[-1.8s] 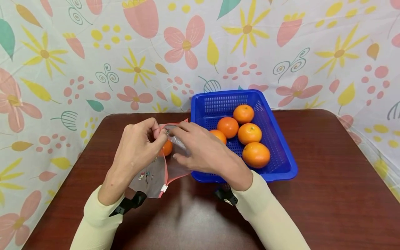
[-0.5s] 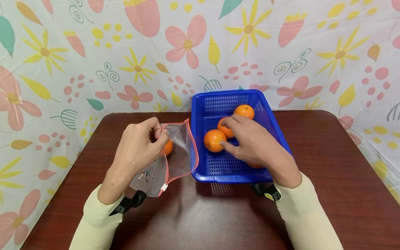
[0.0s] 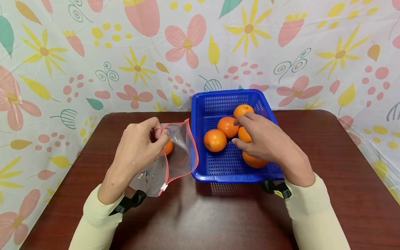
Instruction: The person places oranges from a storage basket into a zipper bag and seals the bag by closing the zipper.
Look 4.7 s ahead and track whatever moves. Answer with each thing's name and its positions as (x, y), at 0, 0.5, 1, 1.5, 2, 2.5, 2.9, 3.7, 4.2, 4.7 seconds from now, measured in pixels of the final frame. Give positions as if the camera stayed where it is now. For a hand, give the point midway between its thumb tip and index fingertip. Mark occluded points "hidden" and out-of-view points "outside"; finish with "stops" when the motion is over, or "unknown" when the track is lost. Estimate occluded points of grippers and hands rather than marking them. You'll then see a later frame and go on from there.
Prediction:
right hand: (241, 134) (251, 141) (250, 147) (252, 154) (253, 159) (253, 161) (252, 162) (252, 160) (250, 157) (249, 153)

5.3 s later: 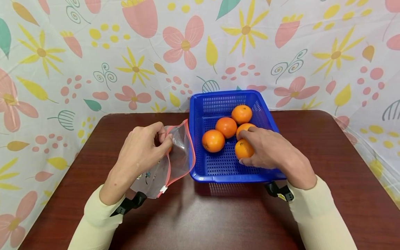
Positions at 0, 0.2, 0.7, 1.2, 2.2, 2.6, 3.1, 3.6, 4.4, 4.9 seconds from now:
large orange: (248, 151) (247, 150) (244, 149) (240, 147) (234, 148) (232, 148) (226, 150) (216, 150) (203, 149) (195, 148)
right hand: (246, 151) (246, 150) (242, 149) (238, 148) (234, 148) (231, 149) (225, 151) (216, 151) (203, 150) (194, 150)

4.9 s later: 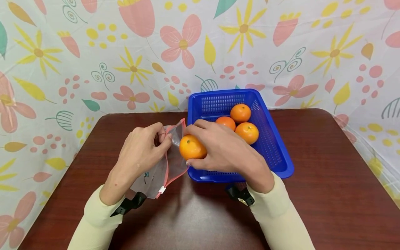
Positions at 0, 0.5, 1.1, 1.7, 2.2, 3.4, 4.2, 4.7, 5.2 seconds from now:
large orange: (193, 148) (183, 151) (177, 155) (171, 158) (165, 161) (153, 162) stops
right hand: (192, 150) (182, 152) (176, 156) (174, 157) (177, 157) (192, 142) (196, 142) (202, 144) (206, 150)

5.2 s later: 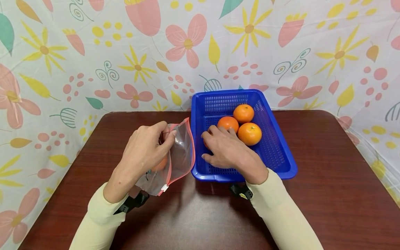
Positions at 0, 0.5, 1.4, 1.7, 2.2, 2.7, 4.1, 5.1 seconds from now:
reddish orange: hidden (213, 141) (217, 154) (219, 160) (219, 162) (218, 160) (217, 156) (214, 151)
right hand: (209, 149) (212, 148) (216, 152) (222, 159) (223, 160) (219, 157) (218, 157) (215, 152)

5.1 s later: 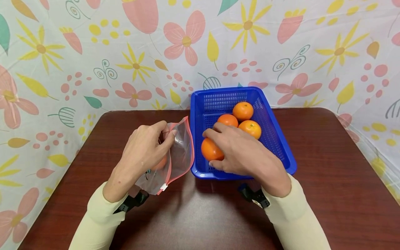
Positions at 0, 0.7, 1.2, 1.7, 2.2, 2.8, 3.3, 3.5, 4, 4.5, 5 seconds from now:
reddish orange: (213, 149) (205, 149) (199, 151) (189, 151) (183, 153) (180, 155) (177, 154) (174, 154) stops
right hand: (214, 150) (204, 151) (198, 153) (190, 153) (184, 154) (180, 154) (178, 154) (179, 153) (181, 152) (185, 149) (199, 143)

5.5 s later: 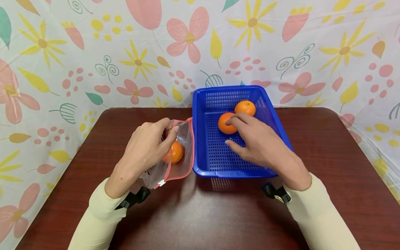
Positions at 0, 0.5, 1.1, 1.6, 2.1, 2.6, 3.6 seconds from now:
yellowish orange: (251, 130) (251, 130) (251, 130) (251, 130) (250, 131) (250, 133) (251, 139)
right hand: (233, 134) (247, 128) (250, 132) (255, 130) (255, 131) (254, 134) (254, 139)

